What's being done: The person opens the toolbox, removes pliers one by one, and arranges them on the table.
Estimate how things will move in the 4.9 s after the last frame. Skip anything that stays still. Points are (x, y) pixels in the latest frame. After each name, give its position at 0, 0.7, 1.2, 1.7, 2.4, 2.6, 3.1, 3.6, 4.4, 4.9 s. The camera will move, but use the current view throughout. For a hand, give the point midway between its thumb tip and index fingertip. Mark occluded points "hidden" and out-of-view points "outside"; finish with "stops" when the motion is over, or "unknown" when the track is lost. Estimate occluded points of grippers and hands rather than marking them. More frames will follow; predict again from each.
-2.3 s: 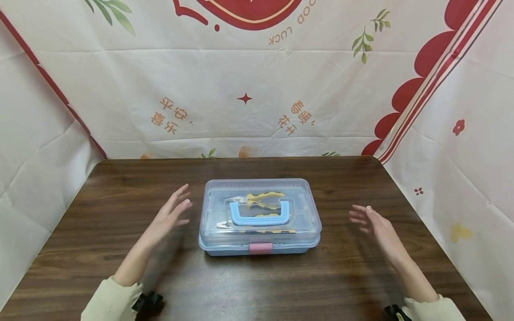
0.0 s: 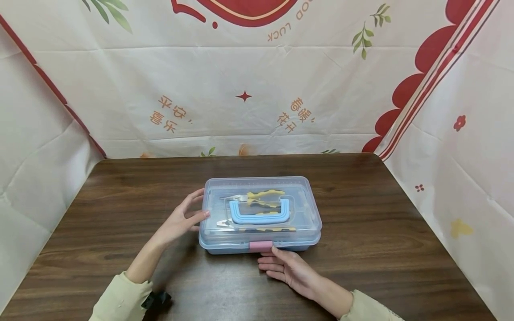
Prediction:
right hand: (275, 251) (275, 249) (271, 263) (275, 265) (277, 263) (280, 268) (313, 231) (317, 220) (319, 215) (322, 207)

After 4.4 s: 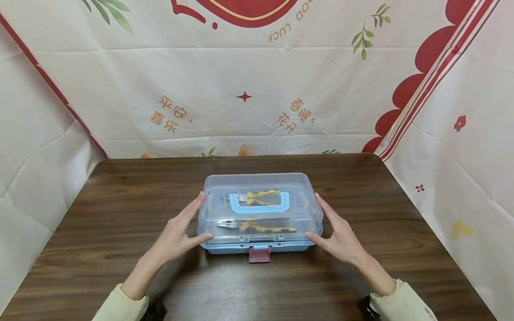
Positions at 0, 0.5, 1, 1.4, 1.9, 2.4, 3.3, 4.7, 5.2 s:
blue plastic toolbox with clear lid: (259, 215) (260, 213) (260, 212) (259, 211) (259, 206) (259, 202) (258, 201) (259, 205) (260, 208)
left hand: (217, 214) (215, 203) (214, 196) (213, 182) (211, 160) (211, 161) (215, 161) (219, 171) (219, 178)
right hand: (319, 215) (322, 207) (323, 192) (321, 181) (321, 159) (316, 153) (311, 158) (306, 169) (306, 171)

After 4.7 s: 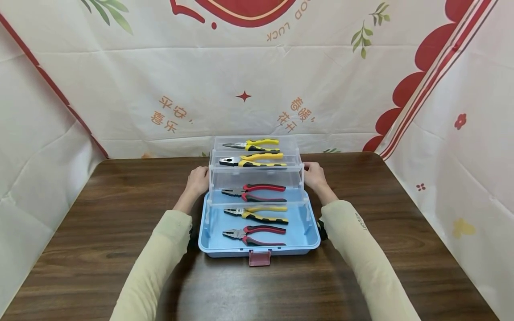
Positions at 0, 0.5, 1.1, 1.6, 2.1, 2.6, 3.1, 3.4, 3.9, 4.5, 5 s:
left hand: (219, 171) (219, 177) (220, 177) (213, 174) (217, 209) (217, 213) stops
right hand: (306, 168) (306, 171) (307, 170) (315, 151) (294, 129) (265, 136) (256, 141) (255, 144) stops

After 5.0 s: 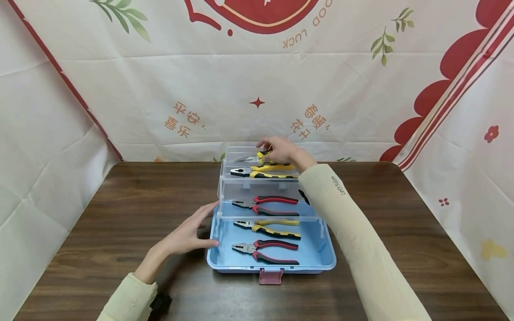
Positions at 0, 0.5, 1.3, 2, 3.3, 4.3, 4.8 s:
yellow needle-nose pliers: (265, 158) (265, 158) (269, 151) (287, 141) (343, 172) (337, 208) (337, 213)
right hand: (267, 154) (267, 158) (270, 148) (292, 136) (350, 165) (344, 204) (343, 208)

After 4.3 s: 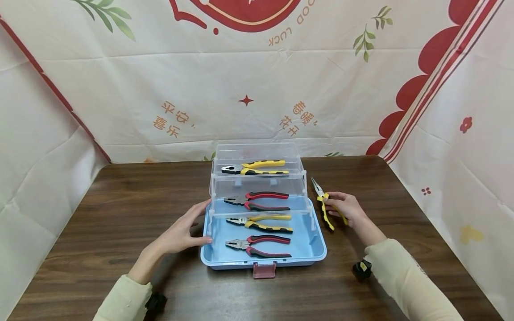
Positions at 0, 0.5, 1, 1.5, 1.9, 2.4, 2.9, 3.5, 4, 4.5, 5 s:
right hand: (332, 197) (332, 201) (336, 205) (338, 205) (338, 191) (327, 163) (289, 153) (257, 159) (253, 164) stops

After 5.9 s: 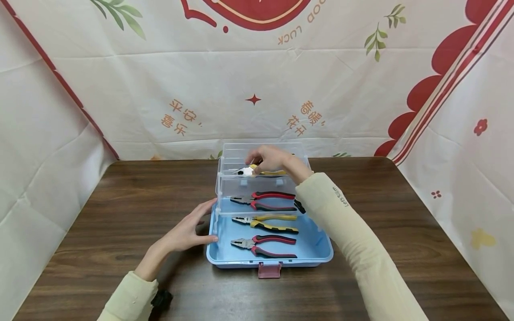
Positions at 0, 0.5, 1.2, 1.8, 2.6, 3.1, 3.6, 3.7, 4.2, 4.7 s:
yellow and black combination pliers: (261, 169) (262, 166) (269, 158) (288, 150) (332, 163) (353, 183) (355, 202) (354, 204) (352, 208) (353, 209)
right hand: (258, 170) (259, 169) (265, 154) (285, 143) (333, 154) (356, 171) (360, 188) (358, 191) (356, 197) (359, 199)

